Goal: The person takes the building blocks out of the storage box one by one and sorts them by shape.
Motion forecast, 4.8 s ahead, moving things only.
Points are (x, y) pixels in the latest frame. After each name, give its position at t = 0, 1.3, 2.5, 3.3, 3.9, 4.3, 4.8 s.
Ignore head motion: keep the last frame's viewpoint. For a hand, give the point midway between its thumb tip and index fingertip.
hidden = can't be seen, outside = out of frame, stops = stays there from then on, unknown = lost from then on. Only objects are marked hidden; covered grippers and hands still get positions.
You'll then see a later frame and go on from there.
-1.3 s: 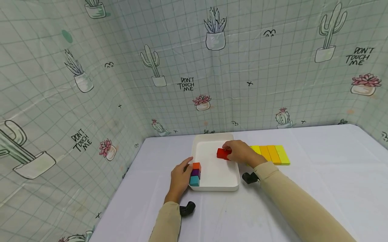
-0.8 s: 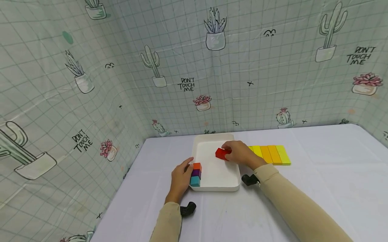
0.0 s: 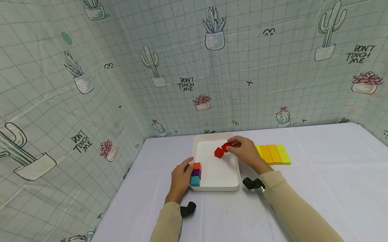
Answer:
red cube: (226, 147) (243, 154) (255, 168) (254, 170) stops
right hand: (228, 145) (245, 150) (254, 164) (253, 169) (253, 169) (256, 165) (253, 154)

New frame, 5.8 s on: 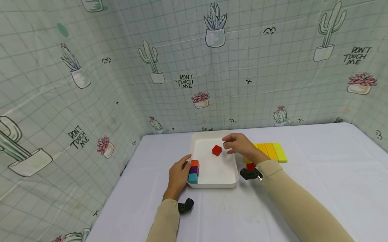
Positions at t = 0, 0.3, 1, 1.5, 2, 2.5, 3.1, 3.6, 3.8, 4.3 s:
red cube: (217, 151) (217, 151) (216, 150) (216, 152) (216, 153) (215, 153) (220, 148) (226, 147) (233, 150) (251, 153)
right hand: (224, 142) (223, 142) (217, 146) (218, 149) (219, 151) (217, 153) (220, 147) (227, 146) (234, 148) (252, 151)

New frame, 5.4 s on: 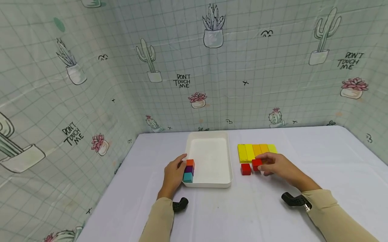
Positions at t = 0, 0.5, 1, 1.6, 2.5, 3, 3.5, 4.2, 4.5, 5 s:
right hand: (257, 162) (256, 165) (255, 166) (254, 168) (230, 152) (212, 151) (199, 156) (193, 161) stops

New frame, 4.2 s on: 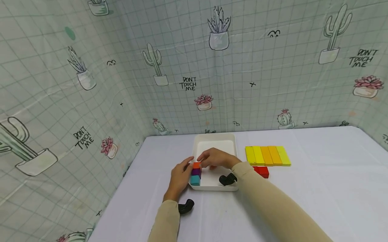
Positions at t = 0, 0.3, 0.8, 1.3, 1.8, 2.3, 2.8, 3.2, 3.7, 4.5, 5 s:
orange cube: (197, 165) (197, 165) (200, 165) (201, 163) (211, 156) (217, 153) (224, 153) (233, 155) (245, 157) (262, 160) (273, 163)
right hand: (200, 164) (201, 164) (201, 166) (203, 165) (212, 155) (219, 150) (225, 151) (234, 152) (247, 154) (263, 156) (272, 160)

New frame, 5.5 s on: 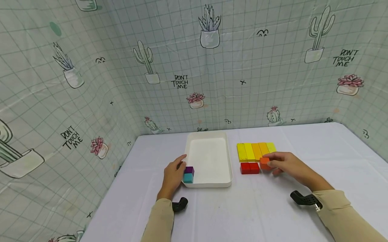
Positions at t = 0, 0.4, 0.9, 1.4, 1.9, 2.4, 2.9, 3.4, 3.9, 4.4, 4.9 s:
right hand: (265, 159) (265, 161) (265, 163) (264, 164) (263, 165) (263, 154) (244, 152) (221, 154) (204, 159) (195, 166) (192, 167)

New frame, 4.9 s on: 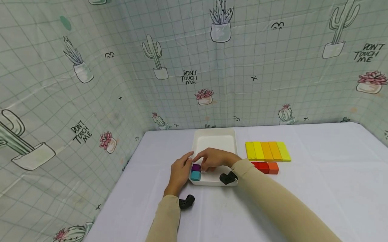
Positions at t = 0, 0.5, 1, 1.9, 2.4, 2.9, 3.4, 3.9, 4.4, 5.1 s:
purple cube: (196, 167) (197, 169) (196, 168) (199, 169) (205, 161) (215, 155) (226, 152) (238, 153) (255, 154) (275, 155)
right hand: (199, 165) (200, 168) (200, 169) (202, 170) (207, 162) (215, 155) (225, 151) (238, 153) (255, 152) (274, 152)

